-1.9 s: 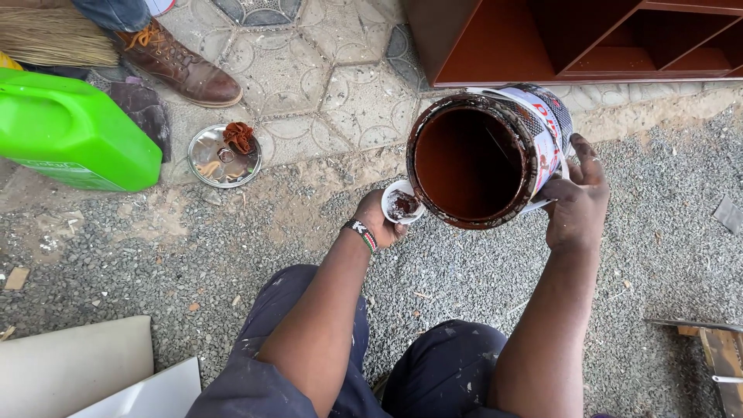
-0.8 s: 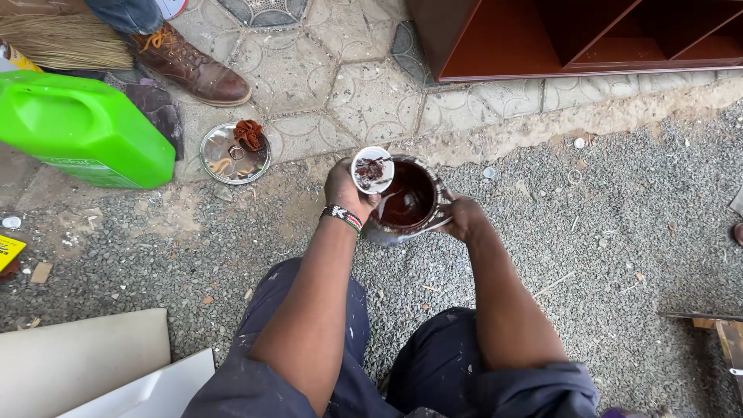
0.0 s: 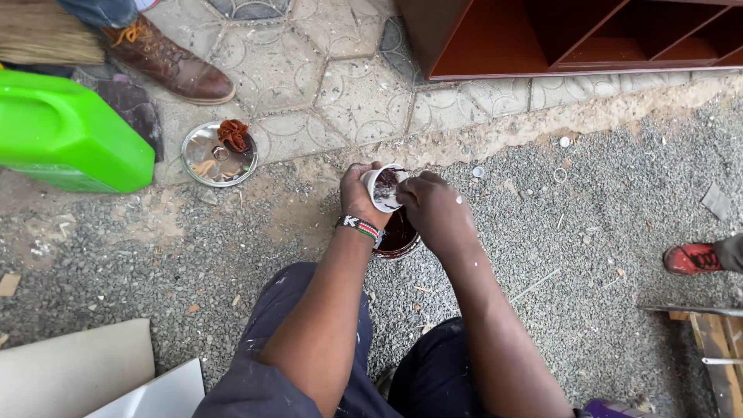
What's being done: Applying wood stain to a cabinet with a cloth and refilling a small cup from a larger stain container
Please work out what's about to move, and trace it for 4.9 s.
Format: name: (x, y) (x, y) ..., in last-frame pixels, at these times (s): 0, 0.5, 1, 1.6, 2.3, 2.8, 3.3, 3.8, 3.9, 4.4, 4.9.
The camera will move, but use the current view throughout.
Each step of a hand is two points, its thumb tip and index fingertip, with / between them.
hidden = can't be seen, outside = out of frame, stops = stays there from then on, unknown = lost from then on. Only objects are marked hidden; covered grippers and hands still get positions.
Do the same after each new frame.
small white plastic cup: (388, 188) (394, 187) (406, 189) (405, 189) (406, 190) (414, 191) (419, 194) (418, 195) (424, 194) (421, 190) (447, 198)
small stirring stick: (398, 178) hidden hidden (404, 184) (411, 184) (417, 184) (423, 184) (429, 184) (430, 184) (428, 188) (460, 204)
left hand: (375, 168)/(376, 166) (386, 172)/(391, 168) (397, 173)/(405, 169) (396, 172)/(402, 166) (398, 170)/(405, 166) (407, 172)/(412, 168) (414, 175)/(419, 171) (411, 172)/(419, 174) (412, 170)/(420, 173) (412, 161)/(421, 162) (431, 181)/(447, 176)
right hand: (398, 196)/(400, 194) (392, 194)/(394, 198) (410, 185)/(414, 193) (416, 198)/(411, 200) (417, 195)/(416, 193) (421, 195)/(415, 191) (421, 188)/(424, 195) (420, 199)/(420, 203) (426, 198)/(427, 204) (431, 194)/(431, 200) (454, 212)/(455, 208)

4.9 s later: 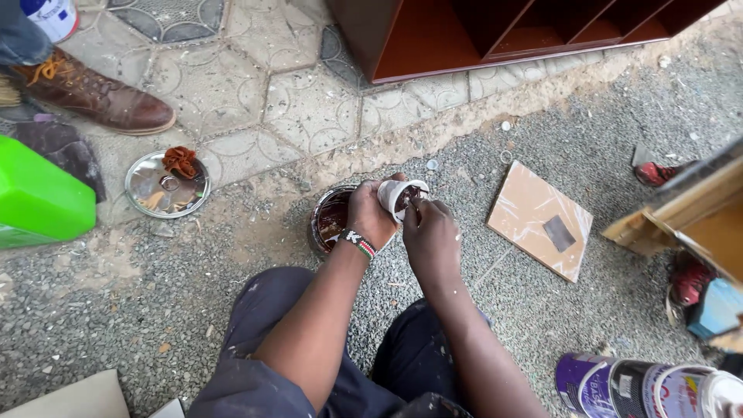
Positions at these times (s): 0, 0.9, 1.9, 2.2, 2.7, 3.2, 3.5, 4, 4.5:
small white plastic cup: (403, 197) (421, 235) (430, 233) (428, 233) (433, 233) stops
small stirring stick: (414, 202) hidden hidden hidden (444, 234) (434, 243) (443, 242) (432, 246) (435, 241)
left hand: (386, 183)/(400, 176) (413, 208)/(426, 210) (423, 209)/(436, 210) (422, 208)/(434, 209) (421, 205)/(436, 206) (419, 210)/(432, 211) (421, 210)/(435, 211) (417, 201)/(433, 206) (414, 206)/(431, 211)
right hand: (410, 210)/(411, 206) (433, 245)/(432, 252) (435, 245)/(433, 245) (442, 240)/(442, 240) (437, 245)/(435, 249) (440, 250)/(440, 253) (445, 257)/(442, 262) (434, 254)/(429, 256) (439, 254)/(436, 253)

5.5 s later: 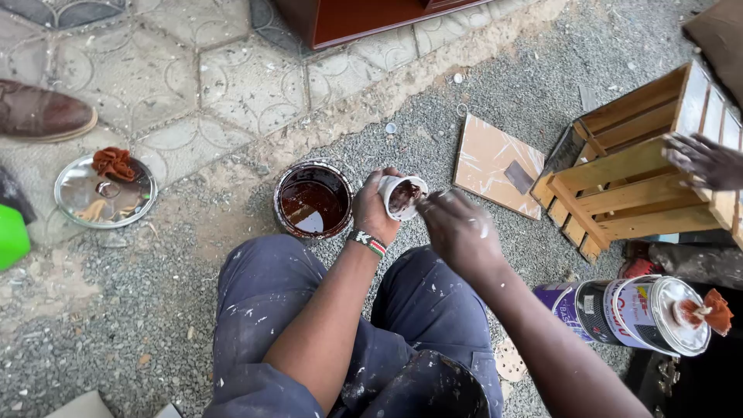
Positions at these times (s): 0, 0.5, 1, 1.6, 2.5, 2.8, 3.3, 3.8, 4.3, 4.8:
small stirring stick: (414, 196) (399, 210) (408, 200) (408, 208) (416, 199) (408, 201) (400, 213) (409, 206) (407, 202) (413, 196)
right hand: (420, 209)/(416, 213) (400, 221)/(397, 228) (408, 211)/(412, 220) (411, 218)/(412, 218) (415, 216)/(418, 219) (402, 220)/(404, 222) (390, 226)/(391, 233) (408, 220)/(406, 226) (414, 206)/(413, 212) (415, 200)/(422, 203)

